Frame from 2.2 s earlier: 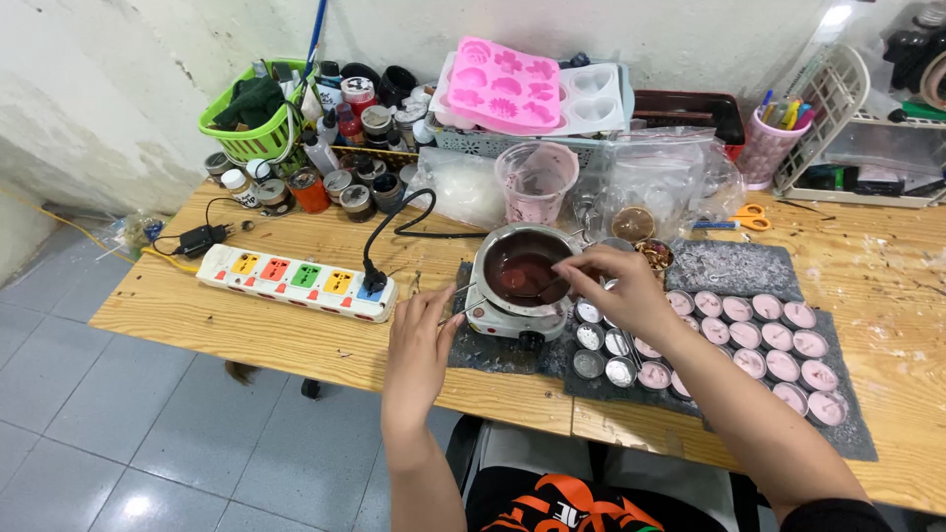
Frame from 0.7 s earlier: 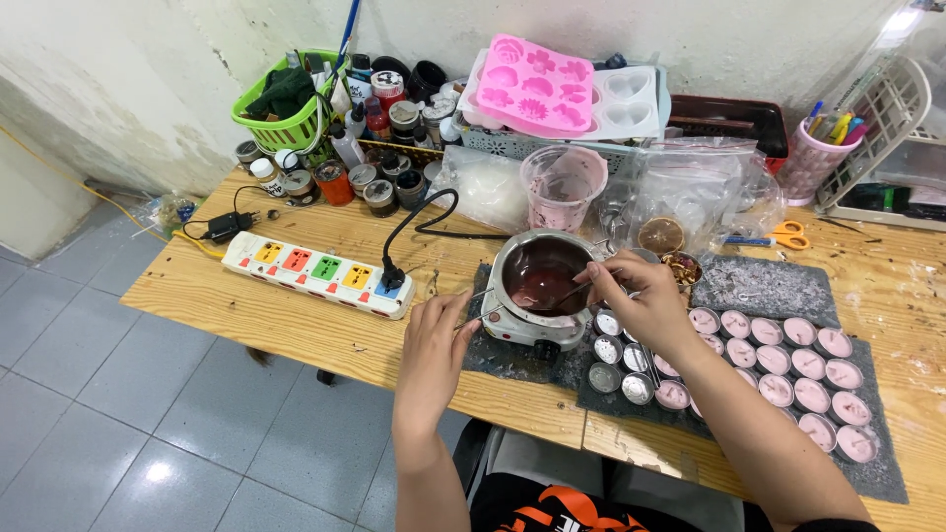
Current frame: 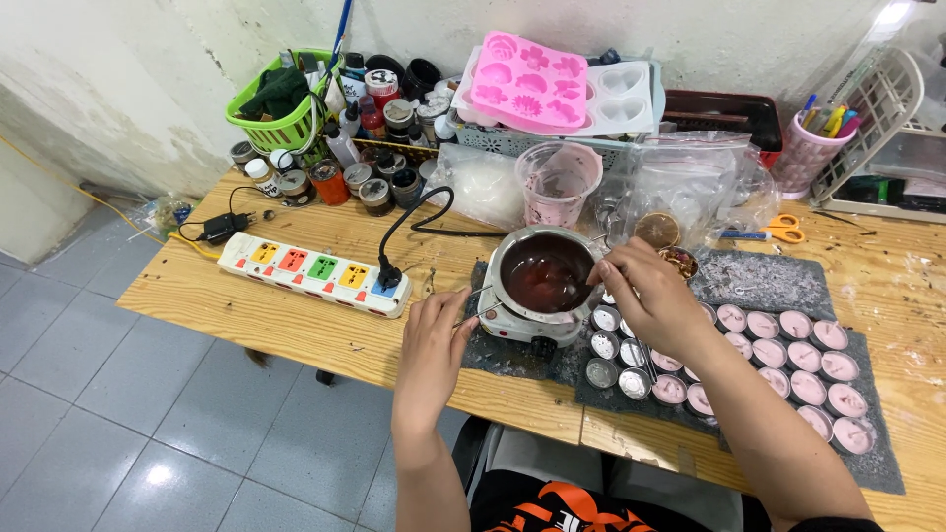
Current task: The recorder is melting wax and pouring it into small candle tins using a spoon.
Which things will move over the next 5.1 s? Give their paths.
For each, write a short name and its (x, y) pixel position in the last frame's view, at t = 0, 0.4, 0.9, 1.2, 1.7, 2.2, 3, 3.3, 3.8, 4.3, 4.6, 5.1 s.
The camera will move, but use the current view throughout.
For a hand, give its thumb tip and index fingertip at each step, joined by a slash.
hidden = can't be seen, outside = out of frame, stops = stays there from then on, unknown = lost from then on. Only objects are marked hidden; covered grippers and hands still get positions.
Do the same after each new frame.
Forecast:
metal spoon: (588, 285) (572, 274) (585, 286) (587, 272) (578, 270) (570, 271) (572, 281) (587, 274) (576, 280) (583, 256) (596, 274) (588, 266)
right hand: (602, 271)/(598, 282) (611, 250)/(594, 258) (597, 285)/(598, 277) (602, 279)/(591, 263) (591, 292)/(588, 276) (580, 280)/(575, 265) (592, 294)/(579, 279) (606, 279)/(599, 270) (626, 259)/(608, 261) (610, 265)/(604, 255) (607, 274)/(600, 272) (635, 251)/(620, 249)

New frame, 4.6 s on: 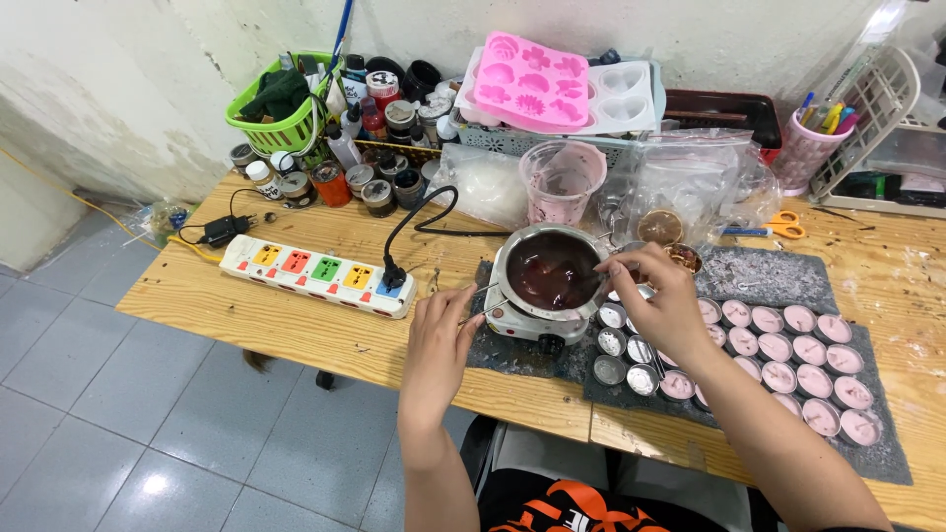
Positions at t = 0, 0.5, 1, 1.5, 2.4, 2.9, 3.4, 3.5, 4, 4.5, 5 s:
metal spoon: (600, 270) (592, 263) (596, 254) (596, 269) (594, 262) (599, 257) (584, 293) (585, 296) stops
right hand: (612, 270)/(604, 268) (639, 247)/(624, 246) (638, 247)/(626, 245) (615, 269)/(611, 269) (644, 249)/(629, 250) (651, 247)/(638, 245) (635, 298)/(622, 293) (635, 305)/(622, 301) (631, 331)/(621, 330) (630, 338)/(622, 336) (635, 331)/(626, 333)

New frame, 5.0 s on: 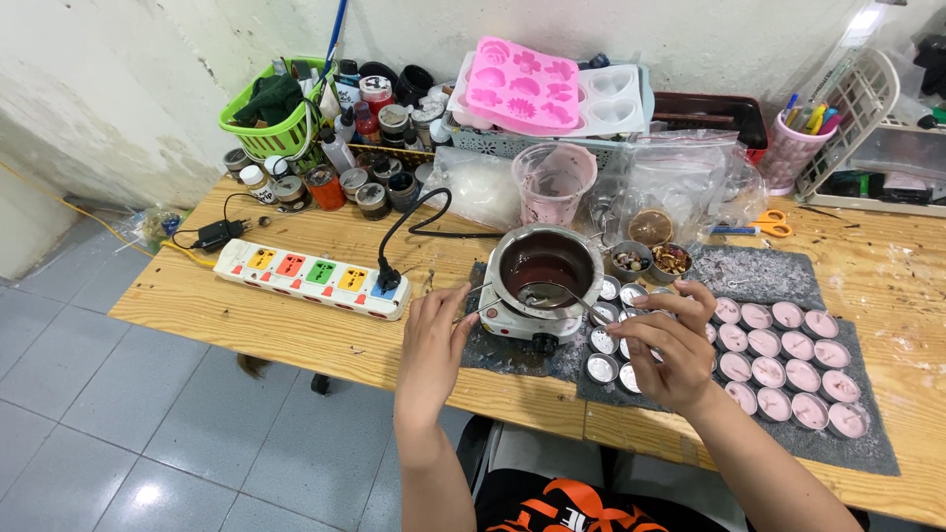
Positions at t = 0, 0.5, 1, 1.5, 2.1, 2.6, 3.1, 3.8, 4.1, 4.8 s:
metal spoon: (576, 300) (589, 289) (708, 269) (803, 272) (800, 268) (589, 272) (594, 281) stops
long metal tweezers: (639, 339) (639, 339) (639, 339) (639, 339) (639, 339) (639, 339) (640, 331) (723, 310) (722, 323) (718, 262)
right hand: (627, 328)/(618, 329) (650, 297)/(635, 293) (798, 280)/(780, 277) (842, 293)/(829, 288) (822, 292)/(815, 282) (625, 266)/(616, 255) (637, 342)/(665, 343) (734, 317)/(739, 313) (731, 324)/(733, 321) (736, 271)/(738, 263)

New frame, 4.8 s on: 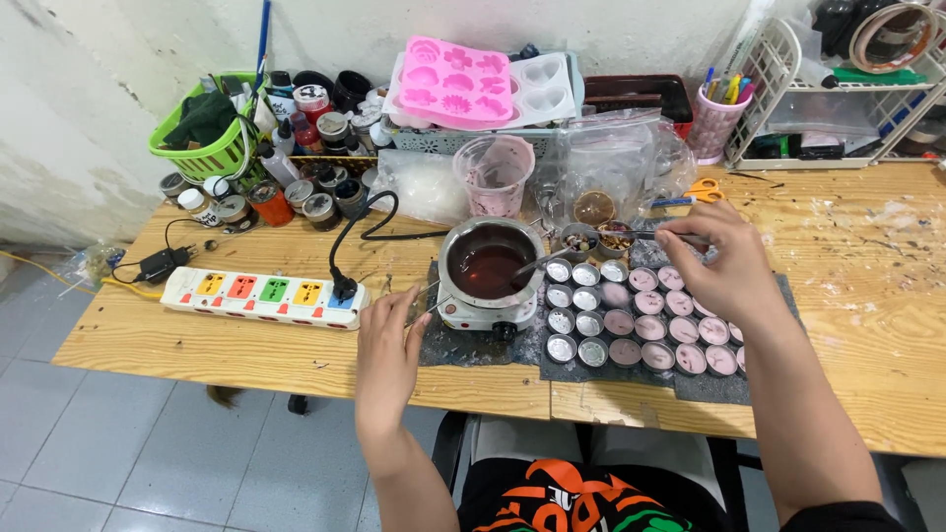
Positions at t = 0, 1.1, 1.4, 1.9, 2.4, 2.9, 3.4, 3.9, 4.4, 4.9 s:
long metal tweezers: (643, 233) (655, 257) (546, 228) (532, 231) (555, 246) (549, 250) (524, 260) (491, 256) stops
pink wax tealight disc: (615, 296) (608, 263) (510, 246) (501, 261) (489, 261) stops
right hand: (661, 239)/(662, 232) (682, 260)/(684, 257) (577, 224)/(581, 222) (557, 236)/(556, 226) (594, 253)/(587, 235) (590, 251)/(582, 236) (557, 252)/(535, 248) (543, 270)/(551, 260) (547, 227)/(539, 239) (550, 228)/(540, 238)

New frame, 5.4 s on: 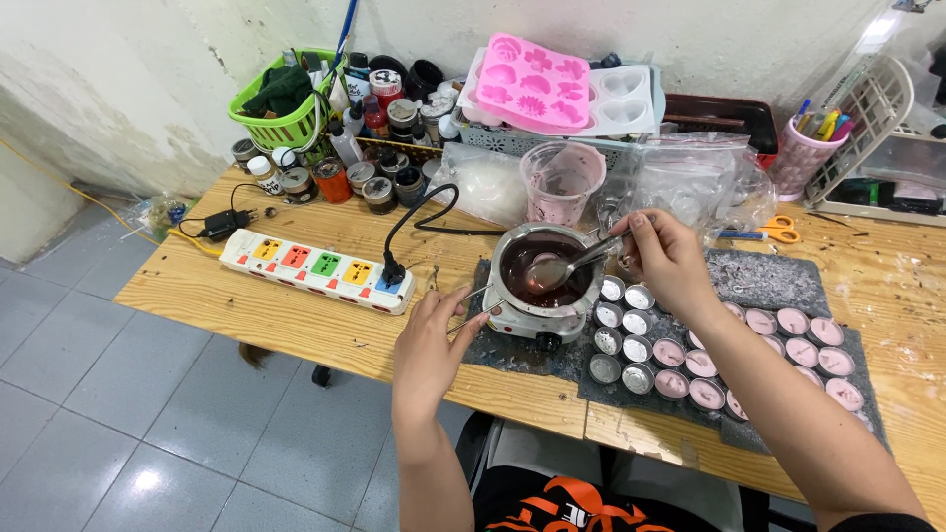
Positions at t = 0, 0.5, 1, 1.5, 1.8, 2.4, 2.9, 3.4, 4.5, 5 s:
metal spoon: (579, 262) (580, 268) (584, 261) (585, 274) (584, 275) (580, 246) (594, 270) (592, 242) (590, 244) (590, 279)
right hand: (634, 221)/(615, 235) (612, 256)/(605, 256) (643, 221)/(621, 238) (611, 266)/(606, 262) (608, 261)/(603, 264) (626, 232)/(614, 235) (618, 248)/(607, 257) (650, 216)/(634, 224) (642, 224)/(625, 231) (615, 270)/(608, 273)

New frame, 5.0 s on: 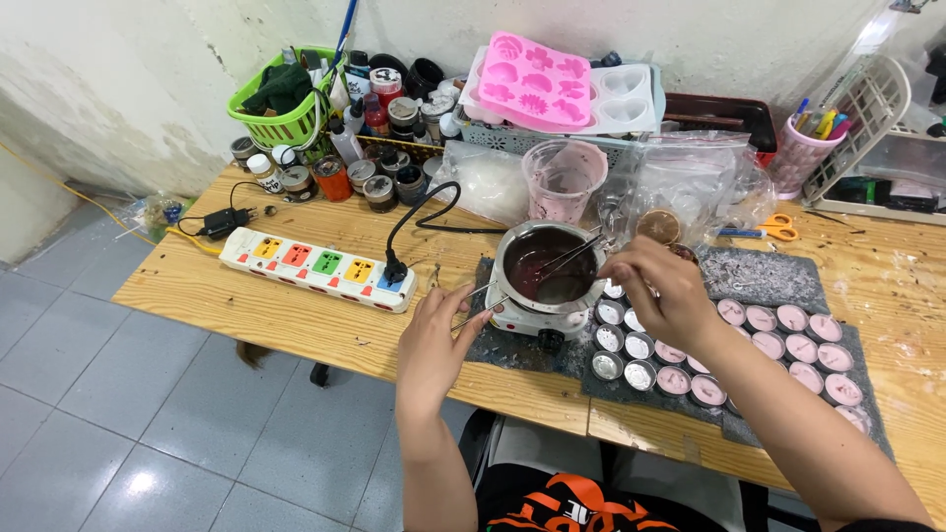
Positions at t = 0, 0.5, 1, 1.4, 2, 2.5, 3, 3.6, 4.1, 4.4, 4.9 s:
metal spoon: (591, 276) (578, 236) (577, 229) (576, 236) (590, 240) (590, 240) (590, 240) (590, 240) (590, 240) (590, 240) (576, 246)
long metal tweezers: (571, 257) (571, 257) (571, 257) (571, 257) (571, 257) (597, 257) (649, 263) (807, 276) (787, 292) (786, 300) (786, 300)
right hand: (617, 268)/(609, 270) (598, 215)/(591, 221) (632, 201)/(619, 209) (602, 213)/(591, 216) (594, 241)/(615, 241) (636, 248)/(631, 241) (705, 262)/(704, 252) (874, 288)/(880, 282) (849, 294)/(844, 290) (831, 286)/(841, 272) (596, 225)/(589, 215)

